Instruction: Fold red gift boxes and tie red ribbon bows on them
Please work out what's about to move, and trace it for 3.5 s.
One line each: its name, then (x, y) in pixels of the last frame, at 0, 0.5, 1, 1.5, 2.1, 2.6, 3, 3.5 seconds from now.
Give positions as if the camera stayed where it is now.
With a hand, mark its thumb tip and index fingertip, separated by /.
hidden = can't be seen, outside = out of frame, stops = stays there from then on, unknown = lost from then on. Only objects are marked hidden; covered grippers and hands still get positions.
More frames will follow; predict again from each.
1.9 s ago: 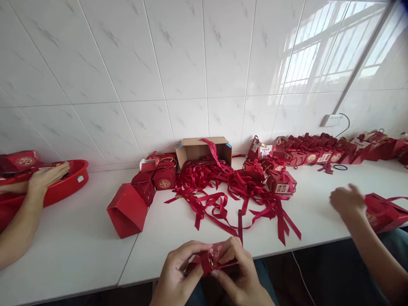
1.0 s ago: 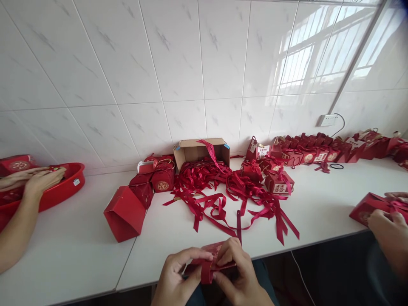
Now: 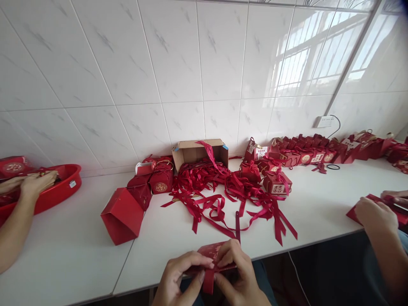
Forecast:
red patterned gift box with strap handle: (213, 258) (213, 259) (213, 258) (212, 265) (210, 253) (211, 247) stops
left hand: (202, 273)/(206, 261) (209, 271)/(213, 265) (210, 270)/(213, 262) (208, 271)/(214, 258) (194, 265)/(203, 257) (205, 272)/(212, 264) (205, 268)/(214, 269) (203, 274)/(214, 272)
right hand: (216, 273)/(222, 274) (217, 270)/(222, 273) (218, 269)/(222, 272) (214, 266)/(220, 271) (220, 271)/(218, 279) (219, 268)/(216, 279) (218, 268)/(215, 276) (221, 263)/(220, 274)

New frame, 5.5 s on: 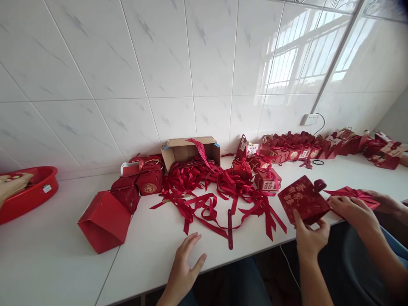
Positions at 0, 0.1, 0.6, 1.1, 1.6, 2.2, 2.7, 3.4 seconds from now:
red patterned gift box with strap handle: hidden (301, 194) (300, 179) stops
pile of red ribbons: (204, 187) (204, 187) (204, 187) (204, 187) (204, 190) (202, 189) (201, 189) (189, 204)
left hand: (203, 253)/(202, 237) (203, 254)/(202, 237) (204, 254)/(205, 244) (206, 257)/(208, 248) (194, 216)/(194, 206) (191, 208)/(180, 198) (196, 190)/(188, 185) (179, 227)/(178, 217)

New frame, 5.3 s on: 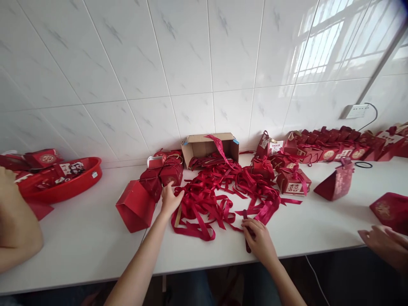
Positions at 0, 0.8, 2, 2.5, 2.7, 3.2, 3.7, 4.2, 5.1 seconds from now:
red handle strap with gold stud: hidden hidden (205, 202) (212, 202) (212, 196) (219, 237) (211, 247) (219, 245) (229, 243)
left hand: (185, 190)/(179, 181) (181, 185)/(175, 180) (191, 188)/(190, 176) (208, 196)/(213, 194) (209, 190)/(213, 188) (212, 223)/(220, 220) (204, 235)/(211, 230) (207, 232)/(214, 228) (218, 249)/(224, 248)
right hand: (244, 227)/(241, 228) (244, 227)/(241, 228) (244, 226)/(241, 227) (244, 226)/(242, 227) (248, 225)/(246, 228) (226, 244)/(224, 233) (215, 252)/(216, 252) (222, 253)/(224, 247) (236, 238)/(238, 241)

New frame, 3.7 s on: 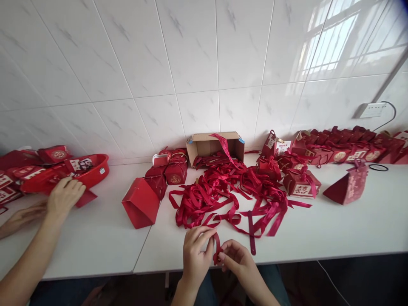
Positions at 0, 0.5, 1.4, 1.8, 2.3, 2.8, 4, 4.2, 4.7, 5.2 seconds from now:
red handle strap with gold stud: (217, 247) (224, 246) (235, 244) (239, 280) (238, 283) (238, 283) (233, 273) (233, 275) (227, 278) (214, 280)
left hand: (209, 235)/(217, 230) (212, 233)/(219, 228) (223, 251)/(230, 250) (231, 257)/(234, 258) (242, 270)/(239, 274) (243, 272)/(239, 279) (239, 260)/(235, 265) (240, 261)/(236, 263) (235, 264)/(231, 269) (232, 263)/(228, 265)
right hand: (221, 253)/(222, 253) (228, 254)/(230, 248) (242, 240)/(244, 243) (240, 277)/(236, 276) (240, 282)/(233, 276) (238, 286)/(232, 280) (238, 271)/(236, 266) (238, 270)/(237, 265) (239, 275)/(233, 267) (234, 270)/(232, 270)

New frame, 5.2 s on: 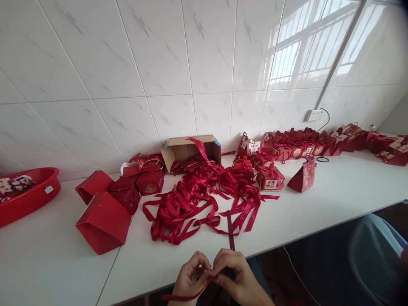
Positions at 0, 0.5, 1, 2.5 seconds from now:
pile of red ribbons: (197, 197) (197, 197) (197, 187) (200, 185)
red handle strap with gold stud: (193, 294) (228, 238) (248, 219) (250, 216)
left hand: (210, 270)/(208, 273) (190, 232)/(188, 218) (187, 189)/(184, 187) (224, 185)/(221, 180)
right hand: (212, 278)/(210, 278) (243, 240)/(241, 239) (253, 223)/(253, 222) (254, 221)/(253, 220)

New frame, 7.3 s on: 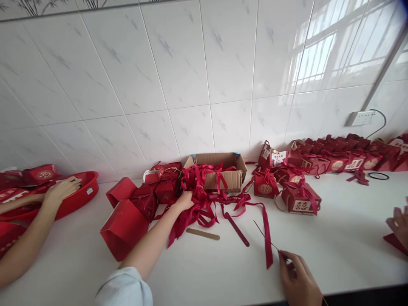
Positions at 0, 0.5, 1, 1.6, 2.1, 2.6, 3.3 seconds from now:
pile of red ribbons: (196, 202) (196, 164) (212, 173) (214, 167) stops
dark red handle strap: (237, 229) (237, 229) (237, 229) (237, 229) (242, 204) (204, 135) hidden
tan handle strap: (203, 234) (203, 234) (203, 234) (228, 221) (233, 219) stops
red handle strap: hidden (200, 219) (200, 219) (200, 219) (200, 219) (200, 219) (219, 214)
small bunch of red ribbons: (241, 201) (241, 201) (241, 201) (241, 201) (244, 199) (204, 141) hidden
left hand: (199, 199)/(198, 194) (193, 144)/(193, 143) (204, 169)/(202, 162) (233, 224)/(217, 195) (250, 206)/(244, 202) (209, 141)/(206, 144) (211, 214)/(206, 196)

